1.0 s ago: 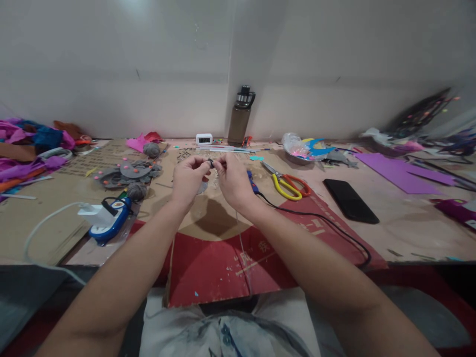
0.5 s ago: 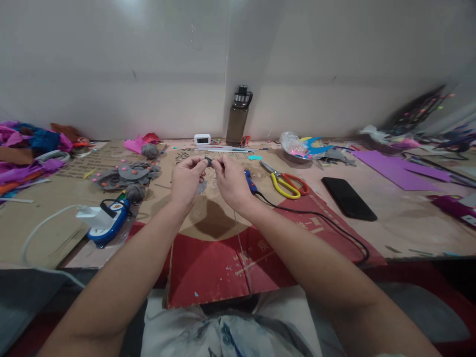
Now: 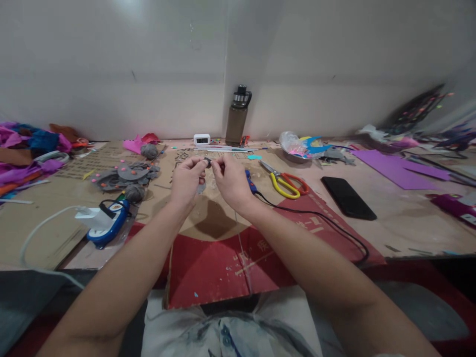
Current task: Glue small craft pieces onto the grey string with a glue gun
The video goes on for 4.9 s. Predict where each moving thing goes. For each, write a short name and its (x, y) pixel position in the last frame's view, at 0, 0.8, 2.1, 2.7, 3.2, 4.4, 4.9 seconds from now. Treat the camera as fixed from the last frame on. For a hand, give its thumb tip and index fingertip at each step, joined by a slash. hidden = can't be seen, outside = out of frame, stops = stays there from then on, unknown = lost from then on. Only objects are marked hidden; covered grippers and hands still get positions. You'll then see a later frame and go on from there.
small grey yarn ball with trailing string: (208, 163) (217, 169) (220, 175) (216, 172) (219, 172) (205, 158) (198, 158)
blue hot glue gun: (248, 178) hidden hidden hidden hidden hidden (236, 151)
left hand: (209, 161)/(207, 163) (218, 165)/(217, 165) (222, 175)/(220, 176) (219, 170)/(215, 174) (221, 171)/(218, 173) (205, 159)/(202, 160) (197, 158)/(196, 160)
right hand: (214, 161)/(217, 168) (222, 166)/(224, 171) (223, 173)/(225, 178) (220, 169)/(220, 171) (223, 168)/(223, 172) unknown

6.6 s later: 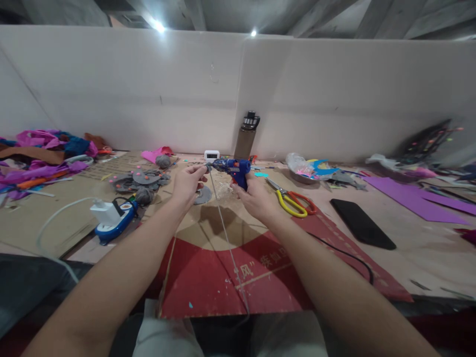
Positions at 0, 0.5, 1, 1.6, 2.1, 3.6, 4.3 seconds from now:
small grey yarn ball with trailing string: (208, 168) (208, 167) (211, 167) (223, 175) (226, 177) (227, 181) (229, 185)
blue hot glue gun: (236, 168) (236, 167) (248, 177) (266, 190) stops
left hand: (207, 167)/(207, 170) (208, 167)/(207, 169) (210, 167)/(208, 169) (220, 175)/(220, 175) (227, 175)/(225, 175) (229, 179)/(229, 181) (231, 185)/(231, 185)

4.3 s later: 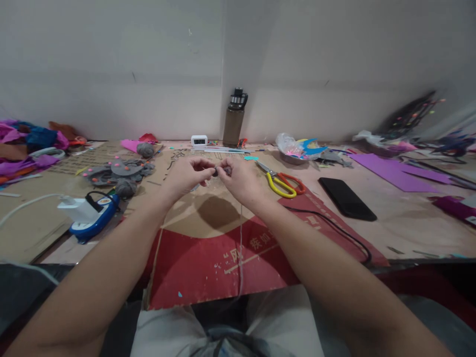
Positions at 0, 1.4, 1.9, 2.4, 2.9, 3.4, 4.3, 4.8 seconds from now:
small grey yarn ball with trailing string: (215, 172) (211, 165) (207, 158) (206, 159) (214, 161) (218, 165) (205, 161) (195, 157)
blue hot glue gun: (250, 172) (250, 172) (250, 172) (250, 172) (250, 172) (243, 170) (237, 169) (225, 147)
left hand: (216, 171)/(217, 171) (213, 164)/(210, 165) (207, 159)/(205, 159) (208, 159)/(205, 158) (214, 162)/(212, 162) (218, 165)/(216, 168) (204, 160)/(202, 164) (193, 159)/(191, 160)
right hand: (219, 167)/(218, 171) (215, 166)/(218, 174) (208, 176)/(209, 184) (208, 170)/(219, 161) (220, 156)/(219, 163) (219, 161)/(223, 169) (240, 178)/(241, 175) (228, 167)/(226, 154)

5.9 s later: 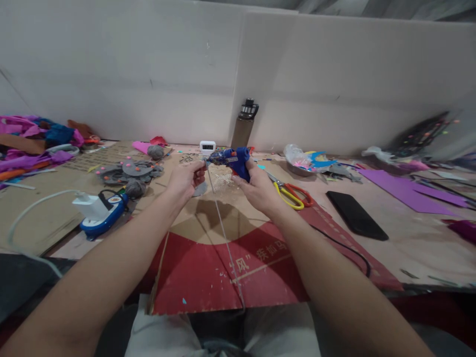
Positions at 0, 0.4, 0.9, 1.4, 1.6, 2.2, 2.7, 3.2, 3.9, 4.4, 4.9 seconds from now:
small grey yarn ball with trailing string: (206, 162) (206, 162) (205, 159) (203, 159) (210, 160) (221, 168) (225, 168) (225, 168) (225, 169) (223, 172) (226, 173)
blue hot glue gun: (234, 159) (235, 158) (236, 158) (243, 158) (240, 175) hidden hidden hidden hidden hidden hidden
left hand: (205, 163)/(203, 165) (206, 162)/(203, 164) (204, 161)/(201, 163) (203, 160)/(200, 163) (209, 162)/(207, 164) (221, 171)/(218, 166) (225, 169)/(222, 168) (225, 168)/(223, 169) (225, 169)/(223, 171) stops
right hand: (234, 176)/(230, 162) (234, 176)/(231, 161) (234, 177)/(230, 161) (241, 173)/(241, 164) (243, 182)/(249, 181) (223, 172)/(228, 171) (230, 169)/(229, 175) (229, 169)/(230, 176) (227, 172)/(229, 178) (228, 172)/(231, 176) (230, 170)/(229, 173)

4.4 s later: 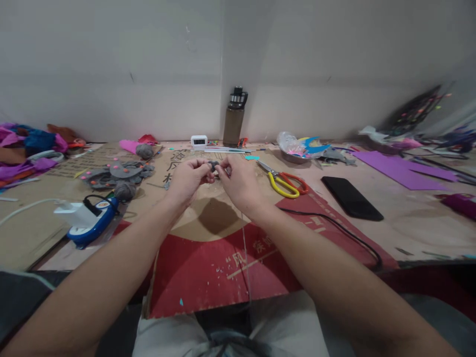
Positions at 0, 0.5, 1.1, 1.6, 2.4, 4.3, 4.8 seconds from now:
small grey yarn ball with trailing string: (213, 167) (216, 168) (217, 173) (218, 172) (217, 178) (203, 156) (193, 153)
left hand: (214, 166)/(212, 169) (217, 166)/(215, 168) (219, 175)/(217, 176) (218, 172)/(214, 176) (215, 181)/(214, 183) (203, 158)/(199, 162) (194, 156)/(190, 160)

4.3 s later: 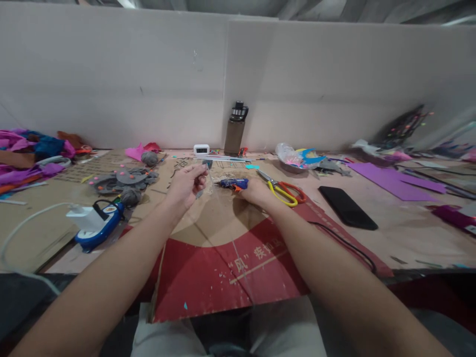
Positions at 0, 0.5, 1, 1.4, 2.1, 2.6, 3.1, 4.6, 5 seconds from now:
small grey yarn ball with trailing string: (208, 165) (199, 162) (198, 161) (199, 162) (199, 161) (196, 160) (207, 166) (221, 176) (218, 175)
blue hot glue gun: hidden (240, 154) (230, 161) (229, 162) (230, 161) (235, 159) (228, 184) stops
left hand: (208, 166)/(204, 170) (199, 164)/(196, 168) (198, 164)/(194, 167) (202, 165)/(197, 168) (202, 164)/(196, 168) (198, 164)/(191, 168) (207, 169)/(204, 170) (227, 179)/(223, 178) (223, 176)/(219, 177)

